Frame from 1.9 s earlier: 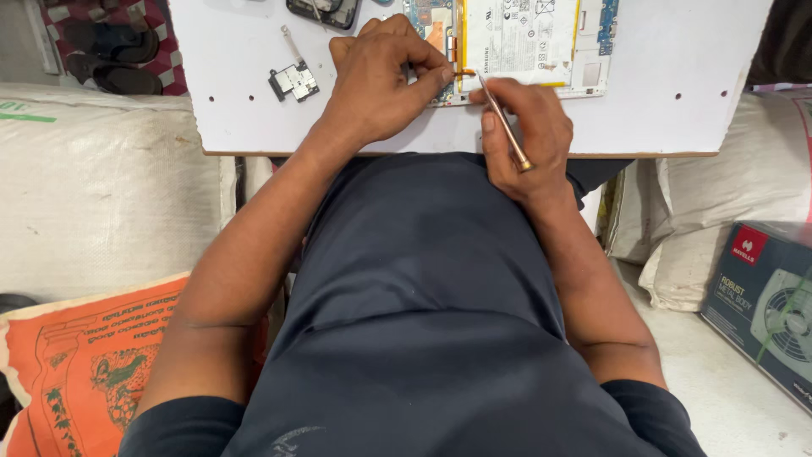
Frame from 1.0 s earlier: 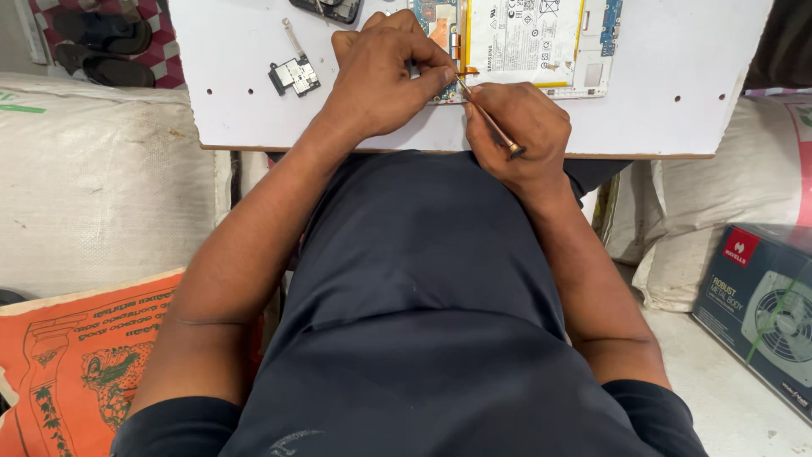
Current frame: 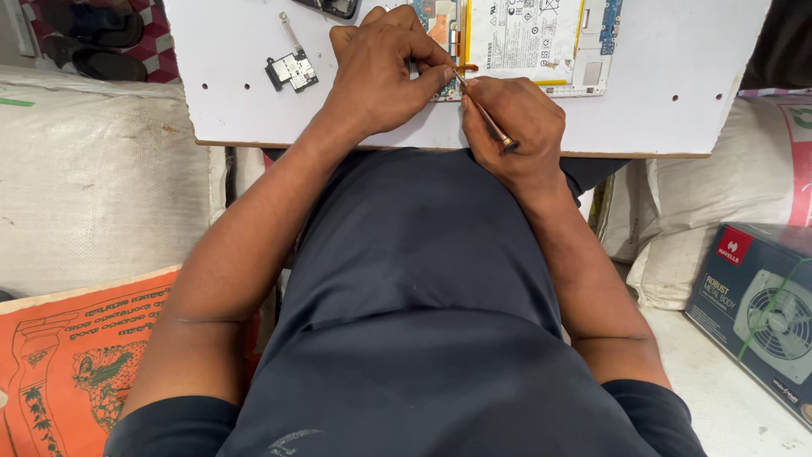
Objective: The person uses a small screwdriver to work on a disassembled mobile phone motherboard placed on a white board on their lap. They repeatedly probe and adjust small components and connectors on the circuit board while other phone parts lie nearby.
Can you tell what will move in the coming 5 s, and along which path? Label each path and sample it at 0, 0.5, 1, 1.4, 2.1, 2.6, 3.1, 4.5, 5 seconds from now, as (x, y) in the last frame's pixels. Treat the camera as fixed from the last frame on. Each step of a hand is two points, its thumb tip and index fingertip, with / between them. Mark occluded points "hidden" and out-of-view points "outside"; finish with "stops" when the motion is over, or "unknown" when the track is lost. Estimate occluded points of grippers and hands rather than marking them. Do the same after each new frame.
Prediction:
small copper-coloured screwdriver: (486, 114) (487, 114) (487, 115) (486, 115) (521, 134) (492, 92) (494, 95) (480, 117) (484, 113)
opened device with blue motherboard and white battery: (507, 41) (505, 39) (504, 41) (506, 41) (506, 35) (504, 24) (503, 25) (490, 31) (490, 31)
left hand: (448, 73)/(444, 70) (447, 72)/(443, 71) (445, 74)/(441, 73) (446, 75)/(442, 73) (442, 77)/(440, 73) (434, 77)/(436, 66) (432, 91)/(431, 79) (433, 102)/(420, 88) outside
right hand: (469, 95)/(473, 87) (471, 98)/(473, 90) (469, 99)/(471, 91) (469, 99)/(471, 91) (497, 108)/(480, 94) (466, 80)/(458, 69) (465, 81)/(459, 70) (460, 105)/(444, 91) (464, 99)/(446, 88)

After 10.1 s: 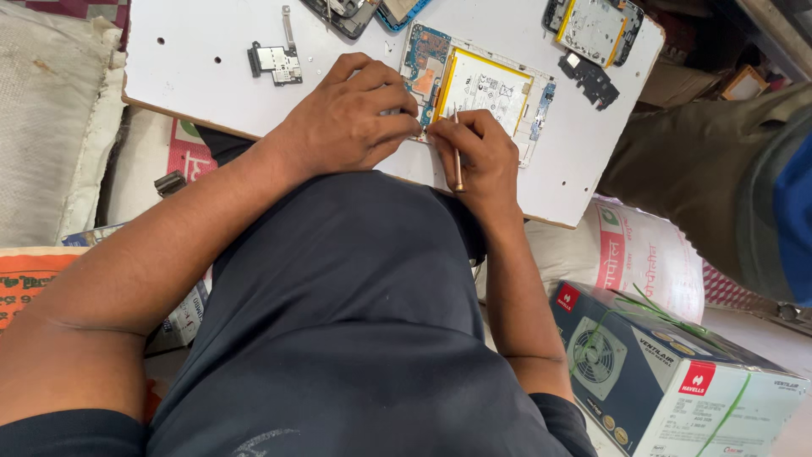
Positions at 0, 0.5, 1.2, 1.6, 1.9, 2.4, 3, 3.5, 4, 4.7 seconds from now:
small copper-coloured screwdriver: (457, 152) (463, 149) (461, 152) (459, 154) (462, 154) (489, 154) (473, 132) (535, 110) (473, 159) (477, 159)
left hand: (404, 138)/(411, 128) (405, 135)/(416, 125) (403, 132)/(409, 121) (403, 133)/(413, 123) (405, 137)/(420, 127) (398, 138)/(415, 129) (390, 144)/(419, 133) (413, 147)/(412, 95) (411, 138)/(394, 75) (413, 131)/(406, 90)
right hand: (435, 136)/(434, 124) (436, 132)/(440, 120) (440, 132)/(439, 122) (441, 137)/(435, 124) (438, 136)/(440, 124) (476, 112)/(474, 100) (454, 103)/(455, 90) (502, 85)/(501, 70) (429, 167)/(454, 105) (437, 137)/(450, 124)

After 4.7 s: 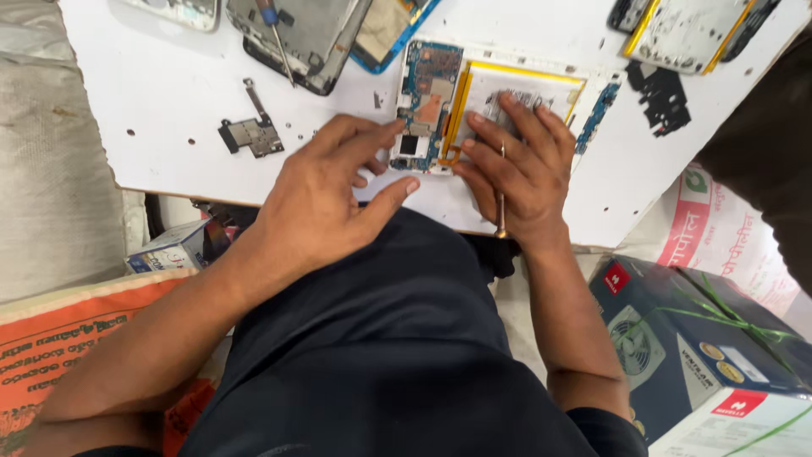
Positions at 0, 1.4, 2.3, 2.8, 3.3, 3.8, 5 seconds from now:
small copper-coloured screwdriver: (501, 193) (494, 197) (490, 196) (493, 190) (475, 195) (472, 201) (473, 202)
left hand: (409, 186)/(402, 129) (435, 157)/(433, 146) (438, 149)/(432, 143) (436, 150)/(431, 147) (426, 158)/(424, 154) (428, 165)/(428, 158) (420, 178)/(407, 161)
right hand: (454, 160)/(469, 149) (456, 149)/(463, 149) (451, 146)/(458, 148) (453, 150)/(460, 150) (453, 160)/(452, 155) (451, 165)/(446, 154) (449, 170)/(444, 162)

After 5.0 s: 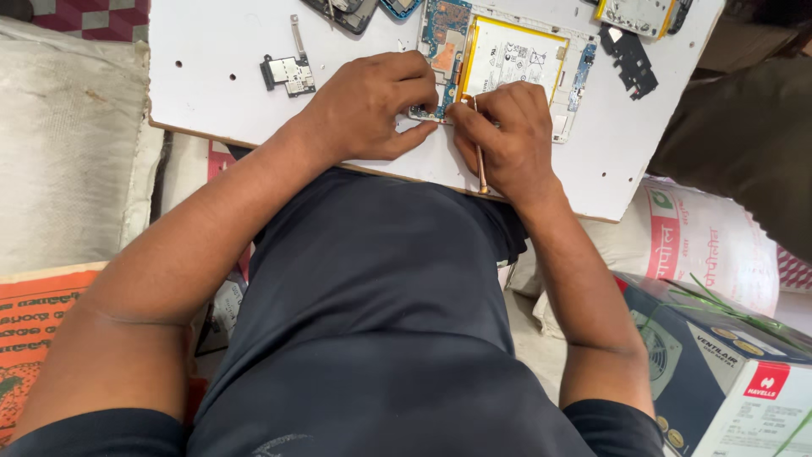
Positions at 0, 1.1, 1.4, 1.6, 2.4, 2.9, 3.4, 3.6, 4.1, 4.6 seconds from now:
small copper-coloured screwdriver: (480, 150) (482, 149) (481, 148) (485, 143) (493, 141) (490, 143) (491, 133) (491, 165) (498, 122) (507, 130)
opened device with blue motherboard and white battery: (502, 71) (496, 64) (500, 63) (500, 65) (500, 67) (500, 65) (499, 57) (498, 96) (500, 52) (519, 56)
left hand: (433, 125)/(422, 108) (431, 123)/(421, 106) (424, 116)/(423, 106) (421, 116)/(423, 105) (426, 119)/(432, 109) (428, 118)/(440, 106) (426, 117)/(444, 98) (444, 121)/(454, 94) (445, 102)/(449, 74) (454, 91)/(475, 39)
right hand: (456, 126)/(453, 110) (463, 121)/(456, 106) (461, 123)/(454, 107) (462, 120)/(456, 105) (462, 115)/(459, 106) (463, 115)/(459, 105) (469, 104)/(466, 92) (464, 108)/(466, 99) (477, 79)/(480, 63) (489, 78)/(494, 67)

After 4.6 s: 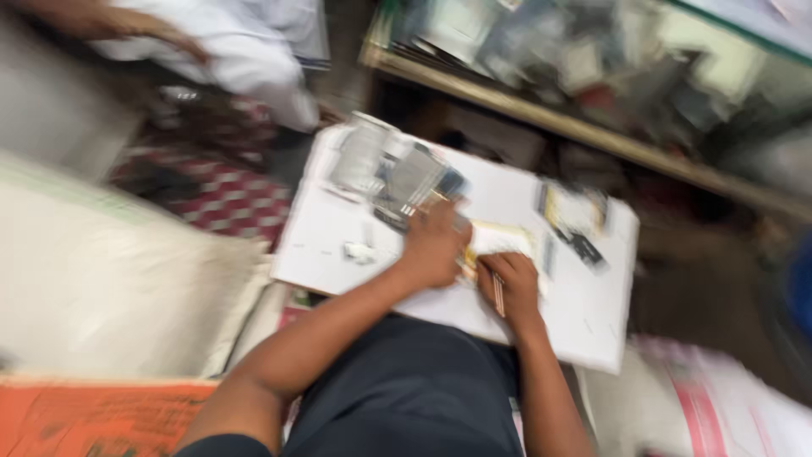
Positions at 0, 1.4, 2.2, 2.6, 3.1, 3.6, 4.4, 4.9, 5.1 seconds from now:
left hand: (461, 271)/(469, 242) (452, 290)/(456, 278) (464, 283)/(467, 274) (462, 279)/(468, 269) (461, 280)/(467, 269) (460, 280)/(465, 268) (462, 283)/(460, 266) (463, 284)/(452, 269) (463, 284)/(454, 271)
right hand: (481, 263)/(482, 256) (481, 263)/(484, 257) (476, 277)/(478, 267) stops

